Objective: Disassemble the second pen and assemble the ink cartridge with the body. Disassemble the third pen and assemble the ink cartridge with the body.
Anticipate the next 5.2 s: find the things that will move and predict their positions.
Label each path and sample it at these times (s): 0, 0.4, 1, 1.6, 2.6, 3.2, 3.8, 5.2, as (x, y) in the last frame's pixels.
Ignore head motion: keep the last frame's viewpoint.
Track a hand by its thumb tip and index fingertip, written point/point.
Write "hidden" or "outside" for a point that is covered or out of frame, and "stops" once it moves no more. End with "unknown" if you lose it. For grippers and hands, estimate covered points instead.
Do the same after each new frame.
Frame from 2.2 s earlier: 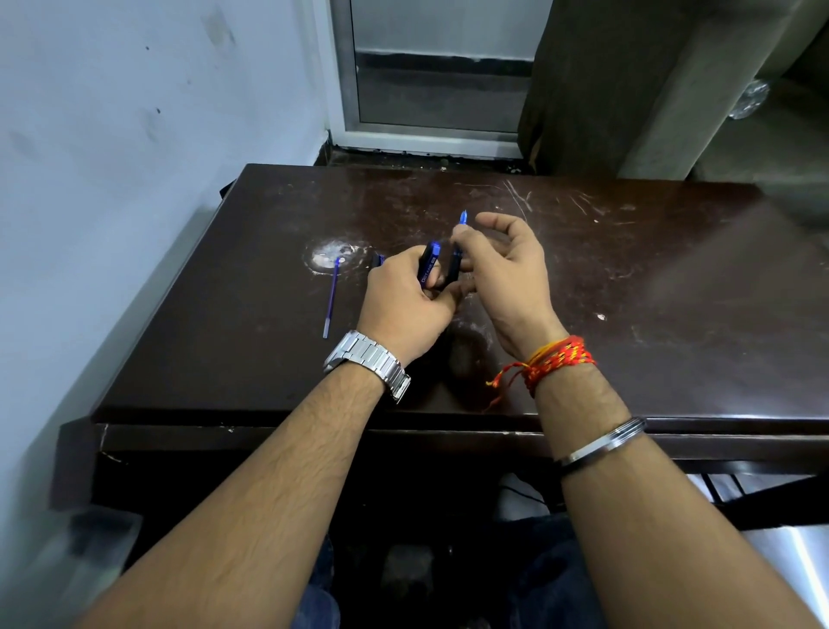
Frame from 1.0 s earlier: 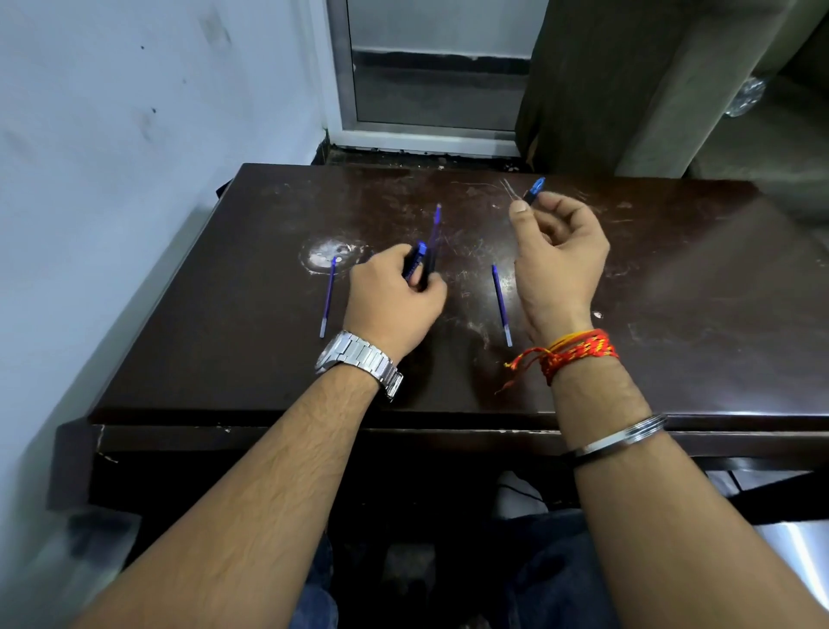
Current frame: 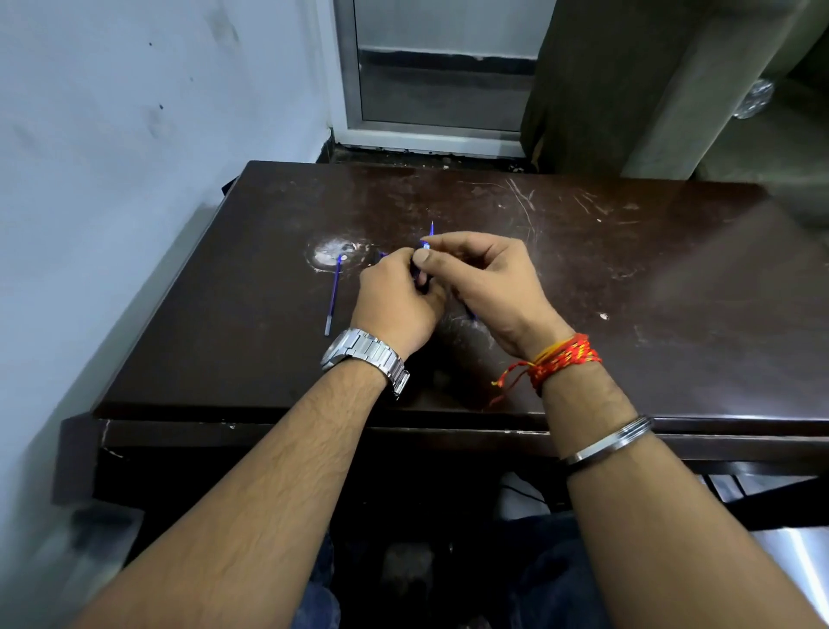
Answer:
black pen barrel: (416, 267) (411, 265) (439, 277) (421, 274) (422, 265) (423, 269) (327, 268) (434, 270)
black pen cap with blue clip: (421, 255) (452, 285) (453, 300) (454, 314) stops
blue ink cartridge: (431, 233) (412, 228) (448, 239) (523, 227) (528, 244) (533, 305) hidden hidden
blue ink cartridge: (334, 294) (334, 294) (334, 294) (334, 294) (334, 294) (334, 294) (338, 275) (511, 209)
left hand: (432, 281)/(429, 280) (424, 265)/(409, 254) (450, 287)/(439, 266) (428, 274)/(425, 262) (453, 259)/(438, 279) (442, 264)/(432, 288) (331, 293)/(327, 294) (448, 266)/(456, 277)
right hand: (421, 254)/(419, 251) (445, 286)/(457, 300) (448, 242)/(445, 264) (539, 206)/(529, 218) (510, 259)/(516, 281) (516, 308)/(546, 295) (522, 285)/(526, 286) (514, 197)/(498, 214)

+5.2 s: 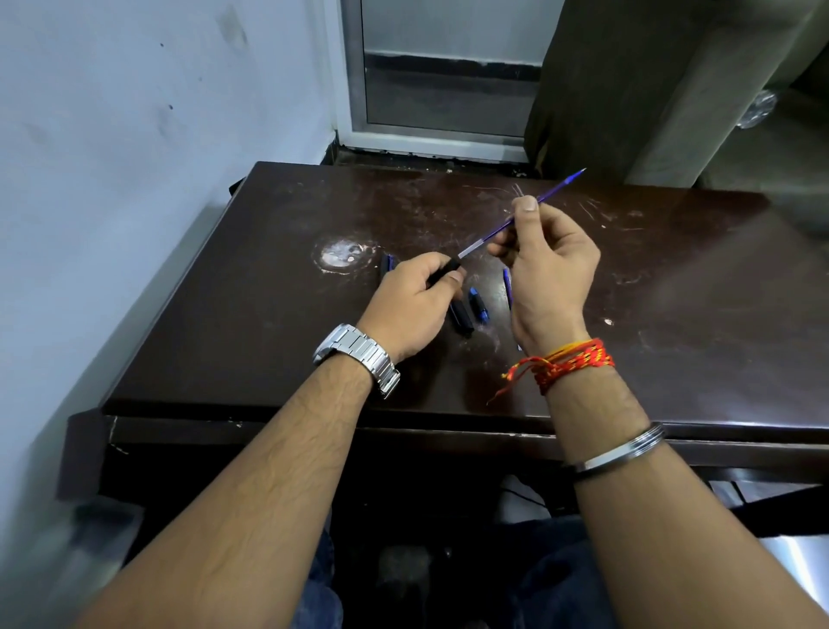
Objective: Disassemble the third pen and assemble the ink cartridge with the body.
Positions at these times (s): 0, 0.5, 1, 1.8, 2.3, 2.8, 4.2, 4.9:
black pen barrel: (442, 272) (423, 256) (424, 251) (463, 287) (453, 275) (448, 276) (454, 271) (455, 272)
black pen grip section with blue tip: (478, 306) (478, 306) (473, 299) (507, 204) (468, 229) (465, 238) (466, 232) (465, 231)
blue ink cartridge: (521, 214) (445, 223) (434, 217) (478, 251) hidden hidden hidden hidden
left hand: (455, 269)/(463, 280) (442, 248)/(452, 257) (440, 251)/(442, 252) (479, 298)/(475, 277) (470, 286)/(462, 268) (464, 285)/(456, 272) (462, 276)/(459, 262) (463, 274)/(458, 264)
right hand: (522, 202)/(506, 218) (486, 212)/(467, 242) (486, 298)/(484, 296) (497, 217)/(498, 203) (465, 243)/(458, 238) (449, 246)/(468, 249) (444, 243)/(460, 243) (445, 242)/(452, 242)

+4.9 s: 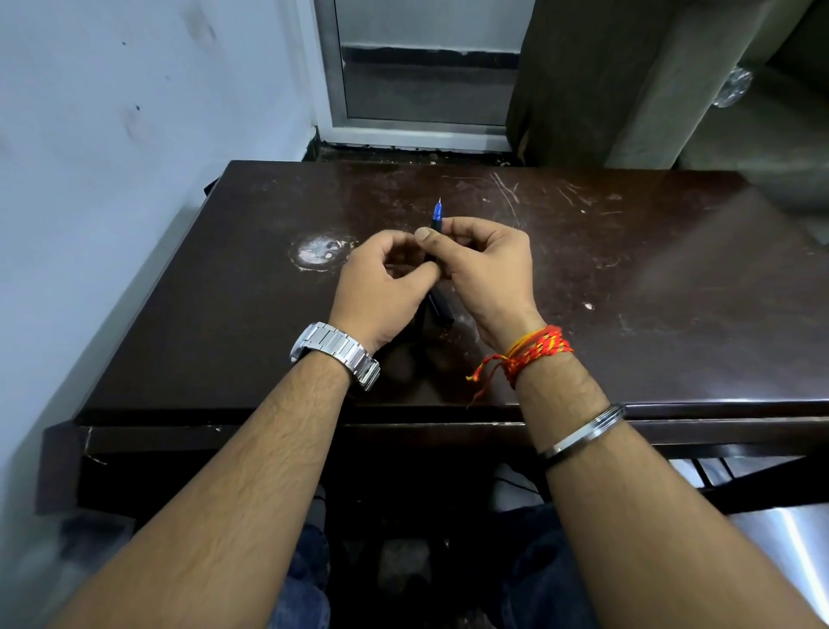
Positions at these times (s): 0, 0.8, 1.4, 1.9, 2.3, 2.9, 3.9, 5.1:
black pen barrel: (430, 263) (404, 252) (430, 271) (438, 281) (424, 270) (429, 265) hidden (338, 299)
black pen grip section with blue tip: (437, 220) (407, 212) (434, 240) (444, 255) hidden hidden hidden hidden
black pen cap with blue clip: (439, 309) (439, 309) (463, 213) (456, 210) (435, 223) (437, 226) (449, 232) (338, 267)
left hand: (439, 265)/(433, 255) (425, 258)/(407, 251) (441, 290)/(438, 264) (449, 298)/(447, 271) (435, 283)/(421, 240) (423, 289)/(415, 249) (440, 303)/(417, 257) (329, 299)/(322, 298)
right hand: (419, 233)/(426, 233) (444, 215)/(438, 251) (460, 212)/(467, 196) (461, 211)/(461, 197) (425, 244)/(436, 185) (412, 261)/(437, 181) (440, 260)/(440, 197) (444, 247)/(460, 233)

